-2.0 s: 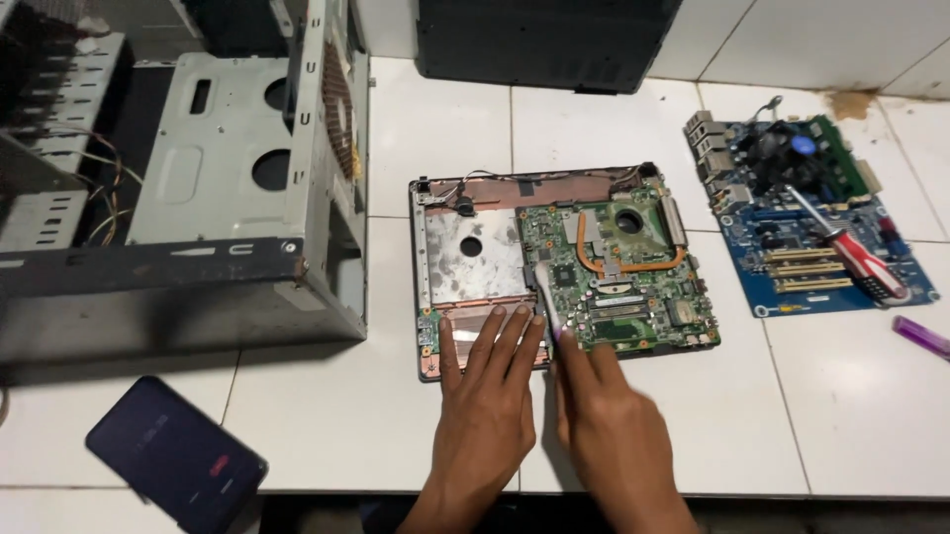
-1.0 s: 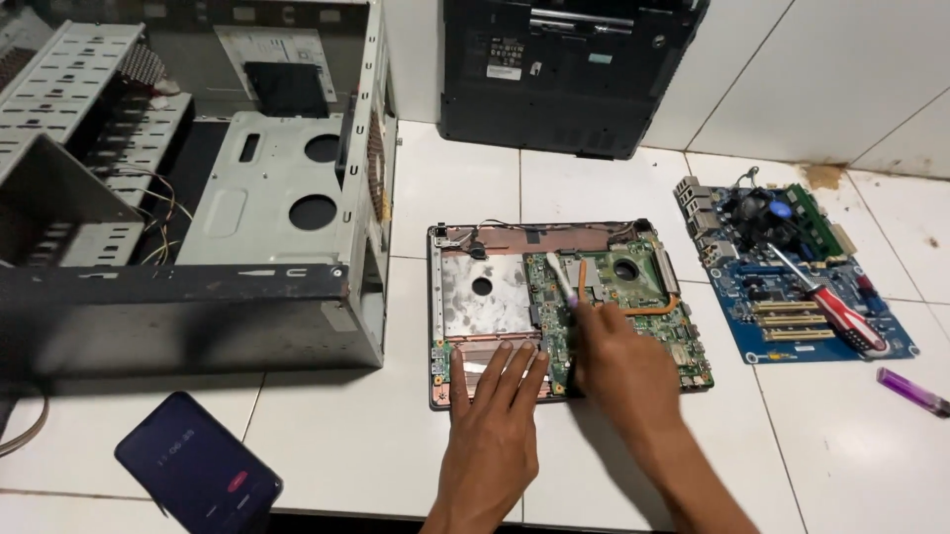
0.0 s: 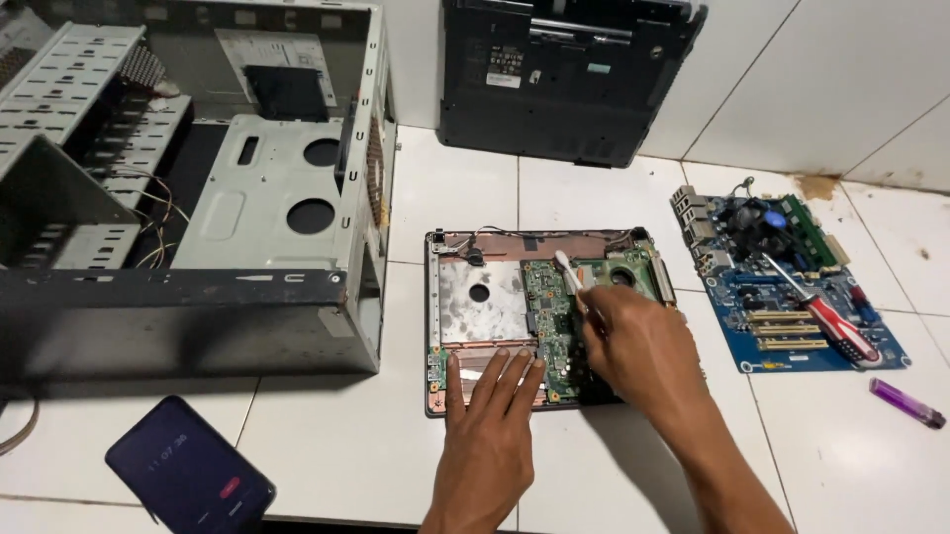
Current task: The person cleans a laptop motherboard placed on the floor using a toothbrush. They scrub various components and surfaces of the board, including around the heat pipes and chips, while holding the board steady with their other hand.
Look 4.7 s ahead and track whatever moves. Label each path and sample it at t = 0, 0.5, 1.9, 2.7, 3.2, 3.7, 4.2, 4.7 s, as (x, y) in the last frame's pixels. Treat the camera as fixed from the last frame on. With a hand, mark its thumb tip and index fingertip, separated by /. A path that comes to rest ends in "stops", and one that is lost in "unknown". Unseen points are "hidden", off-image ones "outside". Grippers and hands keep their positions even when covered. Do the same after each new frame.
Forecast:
white and purple toothbrush: (577, 291) (611, 388) (659, 413) (684, 355) (642, 365) (634, 371) (635, 373) (649, 377)
left hand: (520, 415)/(542, 363) (517, 416)/(540, 367) (539, 399)/(544, 356) (546, 395)/(540, 358) stops
right hand: (589, 323)/(583, 304) (640, 457)/(628, 403) (673, 455)/(655, 433) (717, 375)/(712, 357) (681, 382)/(673, 357) (665, 397)/(658, 373) (660, 405)/(657, 385) (678, 420)/(674, 401)

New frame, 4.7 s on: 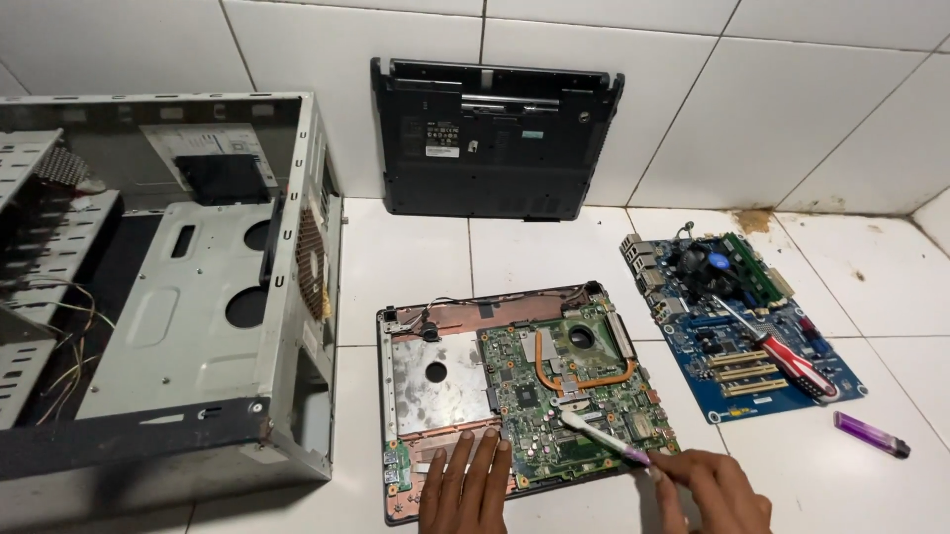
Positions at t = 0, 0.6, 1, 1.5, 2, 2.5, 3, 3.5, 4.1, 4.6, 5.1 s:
white and purple toothbrush: (622, 448) (579, 467) (624, 464) (625, 428) (689, 472) (701, 450) (692, 418) (691, 421) (688, 423) (692, 445) (695, 480)
right hand: (656, 493)/(649, 472) (626, 491)/(609, 472) (672, 486)/(660, 469) (664, 454)/(658, 428) (733, 512)/(723, 483) (742, 482)/(730, 465) (733, 438)/(723, 419) (736, 449)/(730, 428) (736, 454)/(722, 426) (747, 473)/(732, 450) (748, 508)/(734, 483)

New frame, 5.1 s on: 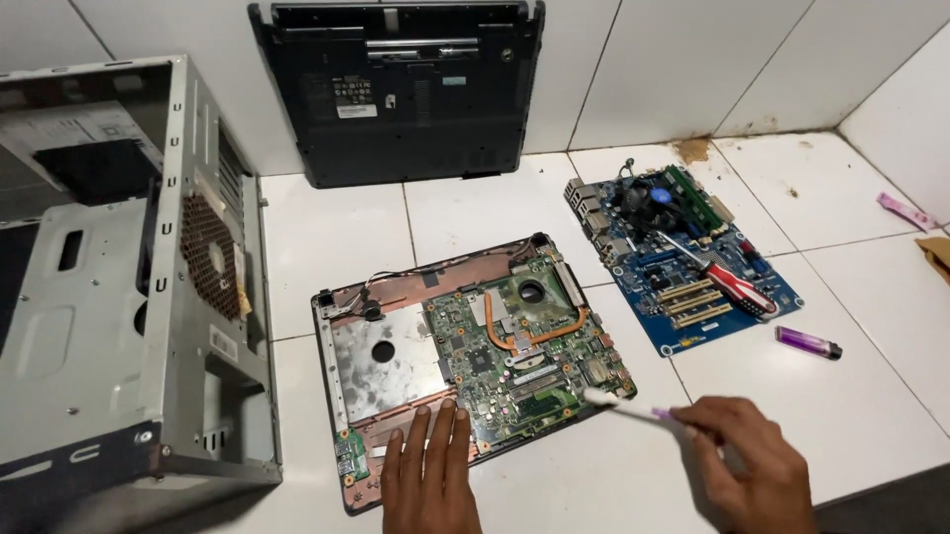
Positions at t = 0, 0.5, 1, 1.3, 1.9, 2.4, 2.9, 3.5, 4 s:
white and purple toothbrush: (649, 412) (651, 402) (610, 360) (585, 352) (559, 412) (528, 459) (488, 441) (461, 371) (471, 374)
left hand: (465, 449)/(465, 412) (460, 457)/(464, 413) (467, 452)/(464, 413) (458, 467)/(464, 414) (449, 473)/(460, 415) (454, 478)/(461, 419) stops
right hand: (698, 431)/(684, 409) (705, 419)/(683, 398) (661, 374)/(637, 356) (631, 365)/(611, 347) (598, 452)/(576, 432) (553, 502)/(536, 483) (504, 489)/(491, 459) (479, 436)/(470, 399) (495, 413)/(479, 377)

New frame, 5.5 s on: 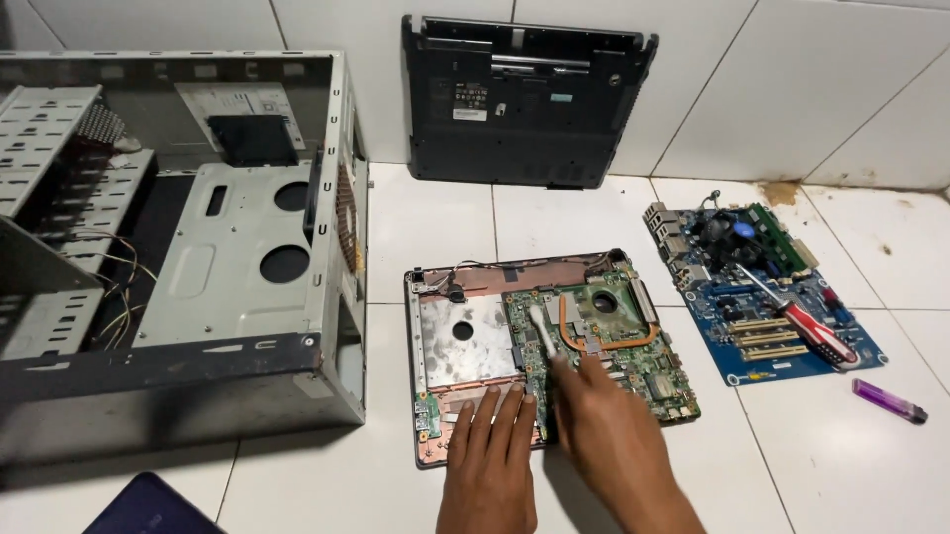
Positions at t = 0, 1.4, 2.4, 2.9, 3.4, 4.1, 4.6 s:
white and purple toothbrush: (549, 346) (610, 435) (585, 447) (557, 444) (562, 477) (583, 440) hidden
right hand: (556, 404)/(551, 366) (653, 488)/(625, 449) (628, 481)/(603, 454) (547, 508)/(561, 499) (580, 514)/(581, 475) (618, 484)/(591, 456) unknown

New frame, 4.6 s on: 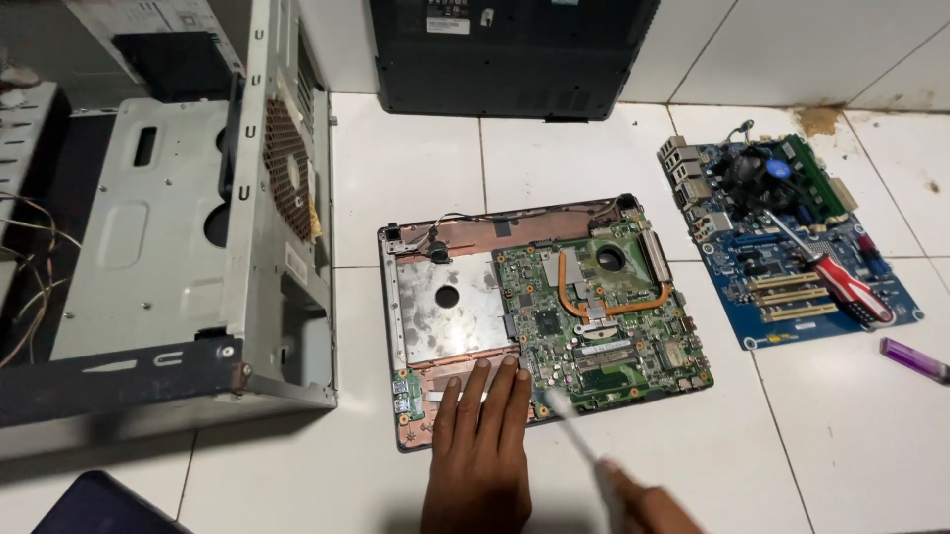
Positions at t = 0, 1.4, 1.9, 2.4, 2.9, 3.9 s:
white and purple toothbrush: hidden (712, 420) (728, 408) (728, 398) (670, 399) (744, 339)

